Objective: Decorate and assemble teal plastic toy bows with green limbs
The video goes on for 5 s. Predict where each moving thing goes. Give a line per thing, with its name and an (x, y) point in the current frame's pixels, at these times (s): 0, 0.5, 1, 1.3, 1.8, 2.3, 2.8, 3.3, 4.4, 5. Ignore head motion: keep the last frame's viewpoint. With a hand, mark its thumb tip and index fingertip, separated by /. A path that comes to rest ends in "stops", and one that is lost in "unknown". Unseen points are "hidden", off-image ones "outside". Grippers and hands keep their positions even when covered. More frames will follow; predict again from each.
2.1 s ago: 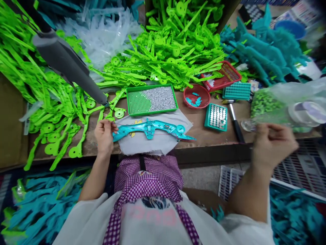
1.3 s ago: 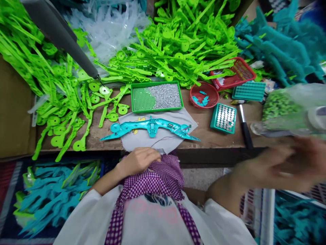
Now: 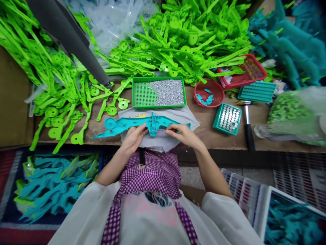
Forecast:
thin black string: (162, 129) (159, 128) (156, 127) (155, 126) (155, 125) (154, 128) (154, 129) (152, 127) (145, 125) (143, 127)
left hand: (148, 123)/(146, 126) (149, 123)/(150, 127) (148, 123)/(150, 126) (149, 123)/(150, 125) (148, 123)/(152, 125) (151, 130)/(151, 127) (152, 131)/(152, 126) (149, 131)/(151, 130) (133, 127)/(133, 128) (134, 129)/(132, 131)
right hand: (166, 131)/(166, 134) (166, 128)/(166, 131) (165, 130)/(165, 132) (162, 129)/(162, 132) (163, 126)/(163, 129) (159, 127)/(160, 126) (158, 127)/(158, 128) (156, 122)/(155, 125) (159, 126)/(157, 124) (159, 129)/(153, 128)

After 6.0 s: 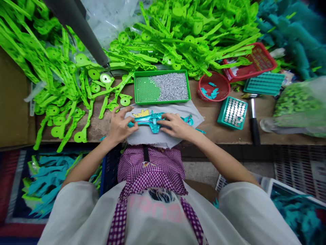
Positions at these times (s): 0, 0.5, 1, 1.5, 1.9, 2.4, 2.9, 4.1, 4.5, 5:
teal plastic bow body: (154, 122) (154, 121) (156, 122) (157, 121) (158, 121) (159, 120) (165, 121) (160, 122) stops
green plastic limb with round hub: (115, 101) (115, 101) (115, 101) (115, 101) (115, 101) (115, 101) (115, 101) (115, 101) (115, 100) (123, 123)
thin black string: (147, 123) (138, 122) (143, 119) (139, 118) (130, 119) (129, 117) (136, 119) (115, 121) (110, 126) (111, 126)
left hand: (136, 122)/(134, 123) (108, 126)/(106, 128) (104, 122)/(103, 124) (108, 121)/(106, 124) (92, 123)/(91, 126) (88, 111)/(88, 112) (99, 121)/(96, 122) (105, 121)/(104, 123) (98, 122)/(98, 120) (102, 125)/(102, 121)
right hand: (160, 130)/(155, 124) (169, 122)/(167, 124) (183, 102)/(182, 102) (169, 114)/(170, 112) (166, 110)/(169, 113) (167, 110)/(169, 110) (175, 112)/(176, 116) (144, 92)/(142, 92) (110, 113)/(106, 104) (135, 134)/(120, 130)

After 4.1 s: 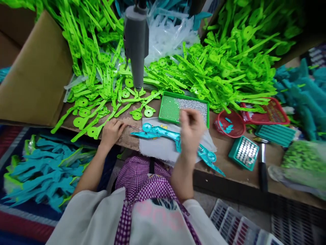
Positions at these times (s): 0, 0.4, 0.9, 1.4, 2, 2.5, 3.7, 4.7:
green plastic limb with round hub: (140, 110) (141, 108) (147, 132) (146, 123) (143, 122) (142, 122) stops
thin black string: (135, 127) (131, 130) (132, 130) (137, 130) (135, 130) (140, 139) (146, 130) (134, 117)
left hand: (128, 125)/(124, 126) (122, 124)/(122, 122) (125, 127)/(125, 123) (131, 132)/(133, 130) (132, 128)/(132, 128) (138, 149)/(136, 136) (140, 132)/(141, 129) (130, 121)/(128, 111)
right hand: (183, 113)/(178, 111) (135, 119)/(133, 109) (156, 146)/(145, 138) (152, 132)/(146, 124) (146, 132)/(142, 121) (146, 132)/(141, 124) (149, 131)/(147, 133) (139, 109)/(139, 111)

